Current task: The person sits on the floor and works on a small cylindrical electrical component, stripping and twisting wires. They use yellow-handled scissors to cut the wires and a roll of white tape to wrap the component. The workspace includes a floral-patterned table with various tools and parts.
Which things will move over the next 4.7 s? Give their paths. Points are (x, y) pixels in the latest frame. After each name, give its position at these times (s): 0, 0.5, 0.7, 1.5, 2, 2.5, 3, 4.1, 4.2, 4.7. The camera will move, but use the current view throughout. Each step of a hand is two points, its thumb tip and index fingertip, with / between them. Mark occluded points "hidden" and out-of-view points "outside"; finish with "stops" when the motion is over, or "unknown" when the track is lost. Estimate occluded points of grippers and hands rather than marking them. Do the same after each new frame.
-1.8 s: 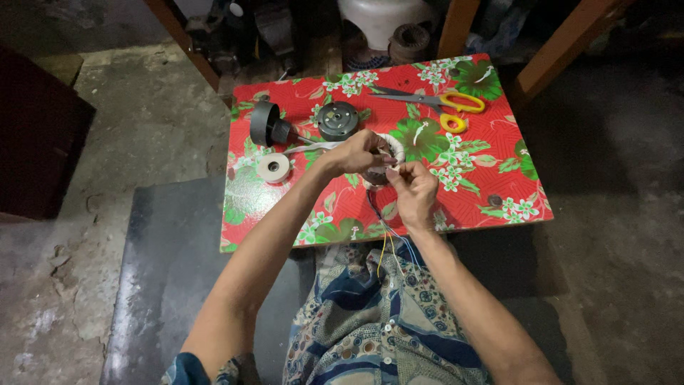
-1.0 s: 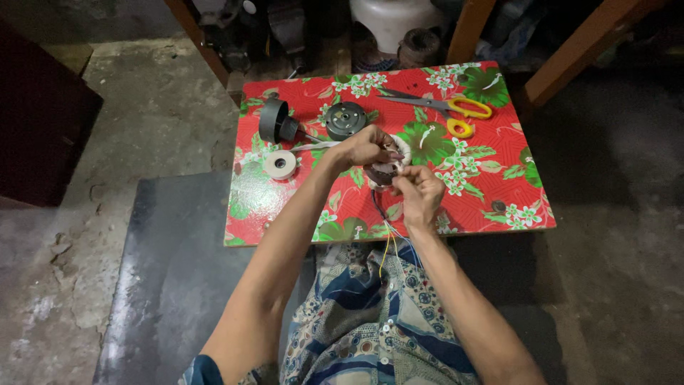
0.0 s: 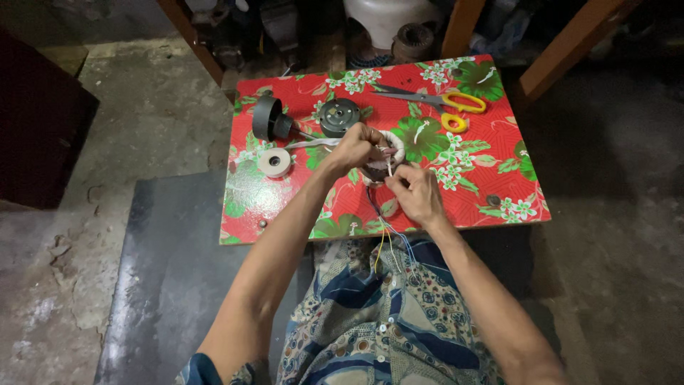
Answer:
left hand: (385, 155)/(383, 157) (391, 144)/(384, 140) (394, 147)/(388, 142) (390, 160)/(391, 151) (402, 148)/(390, 149) (401, 142)/(392, 144) (398, 137)/(389, 142) (399, 144)/(395, 146) (395, 153)/(392, 150) (394, 159)/(392, 159)
right hand: (388, 178)/(397, 183) (395, 186)/(396, 186) (391, 186)/(389, 183) (398, 173)/(406, 175) (402, 184)/(404, 181) (395, 183)/(398, 181) (395, 188)/(398, 187) (391, 183)/(398, 182) stops

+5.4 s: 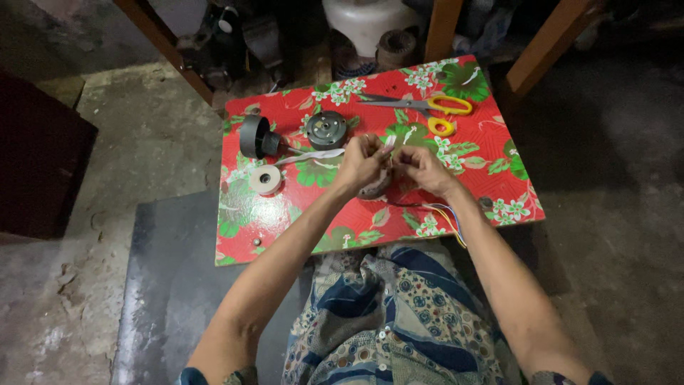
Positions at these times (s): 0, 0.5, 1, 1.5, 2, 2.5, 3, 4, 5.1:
left hand: (392, 144)/(386, 153) (397, 149)/(392, 154) (394, 144)/(385, 150) (392, 142)/(384, 149) (391, 162)/(390, 160) (390, 169)/(394, 164) (388, 162)/(392, 155) (390, 161)/(391, 156) (386, 164)/(387, 160)
right hand: (394, 169)/(395, 166) (414, 179)/(409, 177) (409, 178)/(407, 178) (408, 177)/(406, 177) (411, 166)/(413, 164) (400, 152)/(399, 148) (380, 151)/(386, 148) (398, 154)/(401, 146) (396, 166)/(395, 158)

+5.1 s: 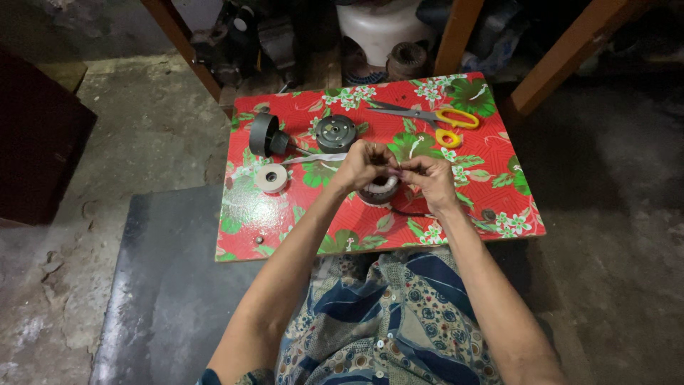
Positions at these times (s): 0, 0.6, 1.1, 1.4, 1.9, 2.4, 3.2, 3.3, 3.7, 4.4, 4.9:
left hand: (392, 172)/(393, 168) (392, 176)/(399, 167) (391, 174)/(397, 167) (385, 172)/(397, 164) (390, 171)/(392, 165) (389, 166)/(389, 163) (390, 160)/(388, 158) (395, 159)/(388, 160) (396, 161)/(392, 162) (391, 158)/(388, 159) (396, 167)/(394, 157)
right hand: (402, 175)/(401, 166) (402, 174)/(401, 168) (403, 174)/(401, 169) (403, 173)/(402, 171) (401, 169)/(402, 168) (402, 170)/(402, 170) (398, 169)/(400, 164) (400, 170)/(405, 171) (396, 172)/(399, 178) (413, 189)/(422, 191) (398, 182)/(404, 178)

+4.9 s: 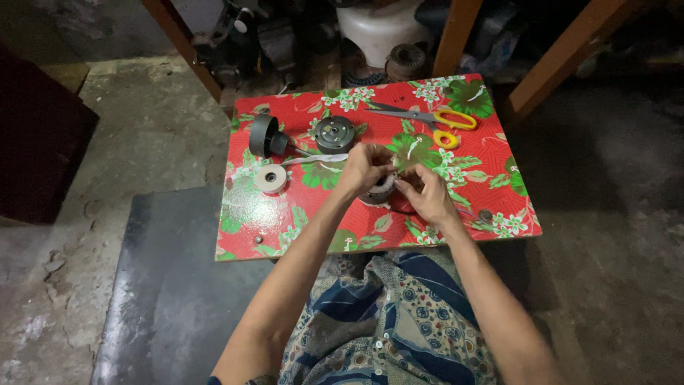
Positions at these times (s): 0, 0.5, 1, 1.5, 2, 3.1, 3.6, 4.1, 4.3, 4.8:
yellow-handled scissors: (429, 118) (429, 118) (429, 118) (429, 118) (429, 118) (429, 150) (479, 192) (458, 197) (454, 198) (431, 199)
left hand: (396, 168)/(394, 157) (401, 169)/(399, 163) (403, 156)/(393, 162) (400, 153)/(389, 161) (400, 151)/(391, 159) (394, 147)/(389, 153) (390, 145)/(386, 150) (397, 148)/(390, 151) (404, 154)/(396, 151) (408, 152)/(399, 148)
right hand: (397, 182)/(404, 178) (404, 185)/(402, 179) (418, 188)/(407, 177) (413, 188)/(408, 187) (414, 189)/(406, 181) (436, 173)/(446, 153) (497, 225)/(504, 191) (470, 228)/(478, 190) (465, 229)/(470, 194) (433, 232)/(447, 197)

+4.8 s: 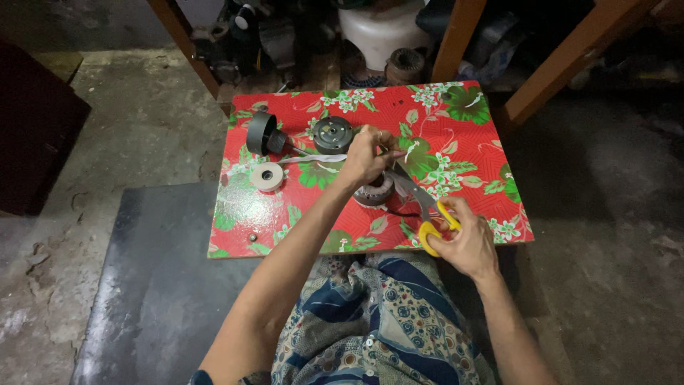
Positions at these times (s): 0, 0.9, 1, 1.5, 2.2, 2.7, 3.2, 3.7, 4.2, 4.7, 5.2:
yellow-handled scissors: (425, 202) (420, 196) (419, 197) (419, 199) (414, 196) (412, 194) (413, 193) (415, 196) (465, 201) (441, 160) (426, 173)
left hand: (404, 155)/(395, 151) (401, 156)/(393, 153) (401, 155)/(393, 153) (402, 156)/(392, 154) (402, 156)/(394, 155) (403, 157)/(395, 156) (403, 157)/(394, 156) (401, 156)/(392, 154) (387, 148)/(379, 148) (370, 155)/(367, 141) (373, 171)/(389, 158)
right hand: (427, 235)/(441, 201) (418, 230)/(443, 204) (418, 230)/(442, 209) (415, 233)/(441, 215) (407, 230)/(436, 214) (405, 229)/(437, 209) (402, 227)/(439, 206) (406, 231)/(438, 208) (483, 228)/(486, 213) (450, 186)/(461, 168) (374, 189)/(396, 161)

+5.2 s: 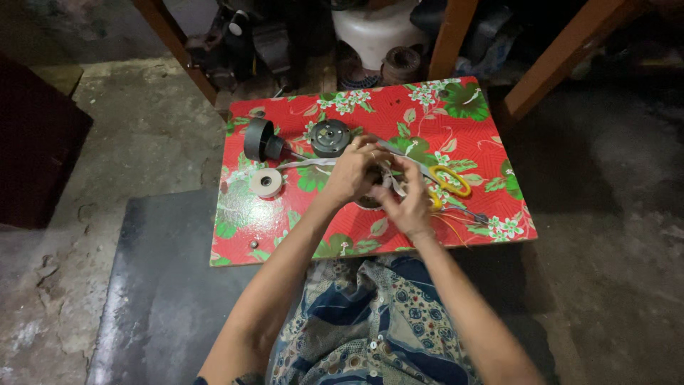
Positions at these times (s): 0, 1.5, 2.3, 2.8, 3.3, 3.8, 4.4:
left hand: (375, 173)/(390, 160) (393, 162)/(383, 161) (386, 167)/(386, 164) (393, 168)/(388, 158) (396, 162)/(391, 152) stops

